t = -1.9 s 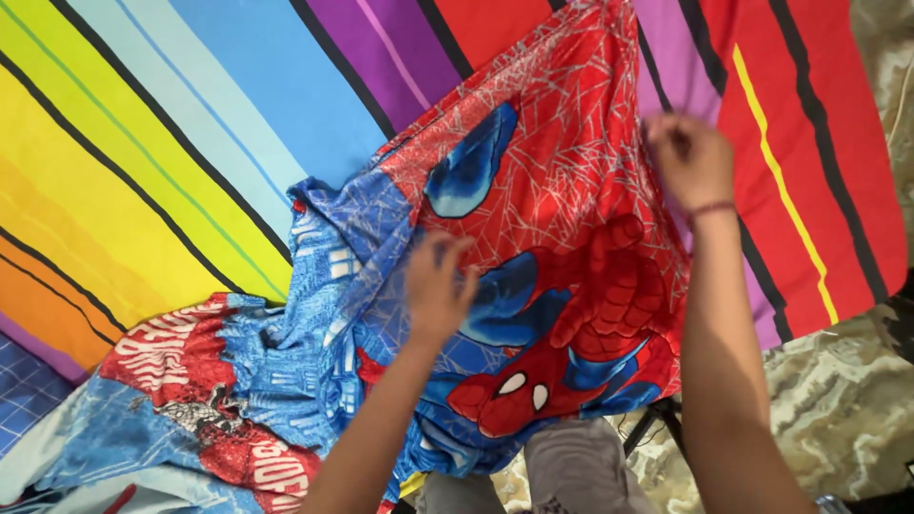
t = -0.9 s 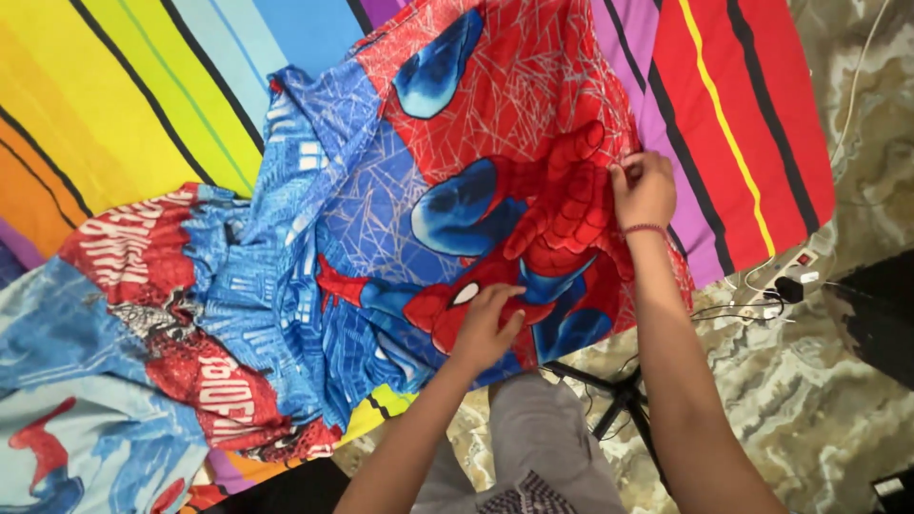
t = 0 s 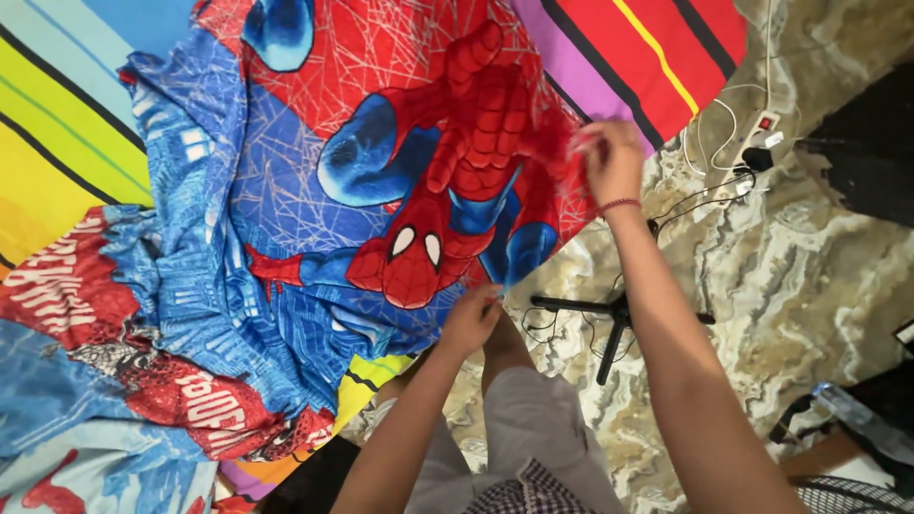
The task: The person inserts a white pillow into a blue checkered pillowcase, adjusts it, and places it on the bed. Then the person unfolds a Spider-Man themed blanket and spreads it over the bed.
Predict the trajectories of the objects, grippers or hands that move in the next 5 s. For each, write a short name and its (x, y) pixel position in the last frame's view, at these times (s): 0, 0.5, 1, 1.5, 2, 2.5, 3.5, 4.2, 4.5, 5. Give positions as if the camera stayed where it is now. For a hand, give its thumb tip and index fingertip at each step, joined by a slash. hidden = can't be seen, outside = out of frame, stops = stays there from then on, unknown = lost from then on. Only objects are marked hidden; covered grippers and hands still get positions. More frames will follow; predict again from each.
Spider-Man blanket: (300, 236) (293, 240) (278, 242) (271, 251) (245, 264) (188, 267) (205, 215) (199, 197) (204, 197) (217, 203)
left hand: (501, 306)/(502, 288) (476, 308)/(476, 289) (423, 278)/(419, 253) (359, 271)/(342, 243) (275, 313)/(271, 302) (143, 287)/(115, 279) (288, 171)/(258, 132) (314, 158)/(285, 110) (320, 157)/(310, 123) (333, 159)/(327, 130)
right hand: (583, 144)/(583, 134) (542, 114)/(566, 92) (513, 26)/(511, 31) (284, 122)/(285, 123) (218, 140)/(232, 149) (127, 72)/(136, 66) outside outside outside outside

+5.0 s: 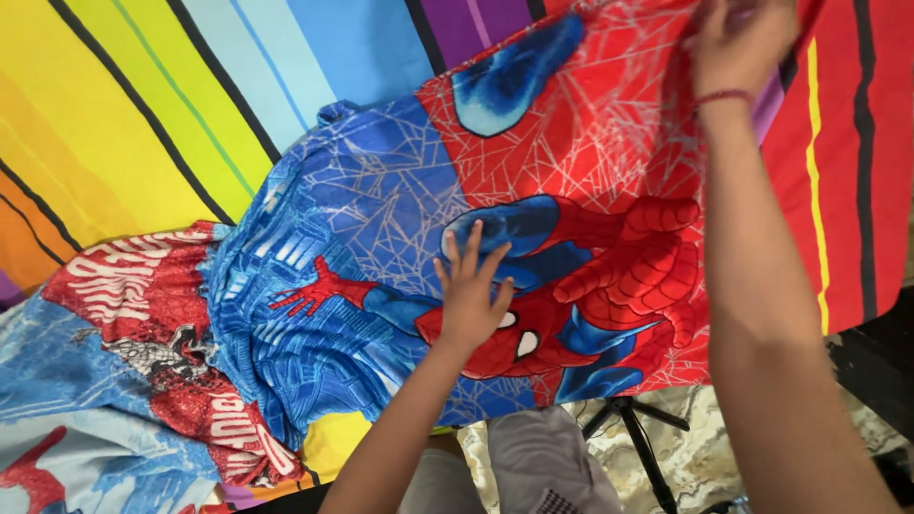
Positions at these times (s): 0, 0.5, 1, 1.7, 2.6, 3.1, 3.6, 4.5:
Spider-Man blanket: (371, 278) (369, 288) (374, 284) (442, 324) (454, 337) (425, 315) (416, 315) (376, 326)
left hand: (510, 279)/(511, 245) (549, 338)/(553, 310) (559, 433)/(560, 376) (604, 408)/(627, 384) (603, 419)/(616, 396) (596, 397)/(606, 369) (597, 397)/(602, 368) (462, 414)/(456, 394)
right hand: outside/(713, 14) (726, 154)/(748, 143) (691, 296)/(713, 298) (817, 258)/(831, 264) (790, 298)/(792, 282) unknown

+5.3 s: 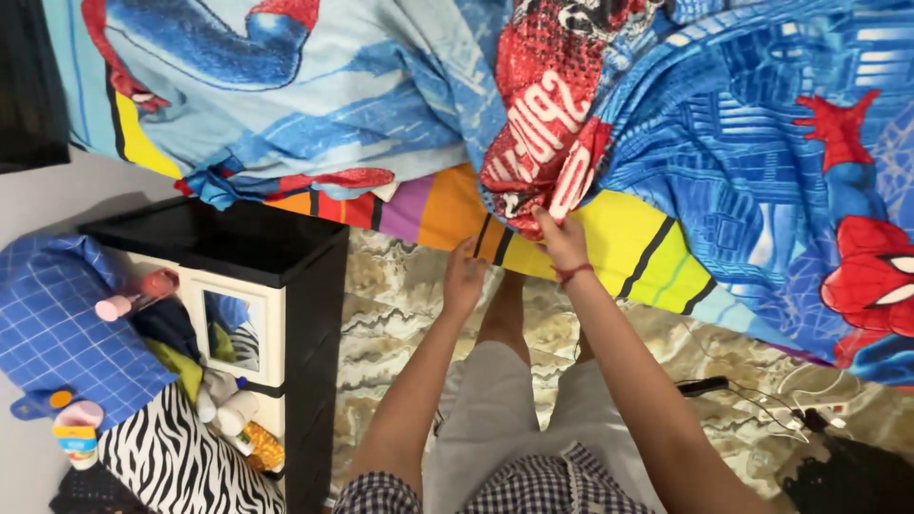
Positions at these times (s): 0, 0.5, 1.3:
Spider-Man blanket: (600, 114) (634, 67) (658, 105)
left hand: (482, 259)/(474, 235) (518, 246)/(517, 232) (597, 225)/(591, 214)
right hand: (531, 205)/(538, 211) outside (655, 206)/(652, 208)

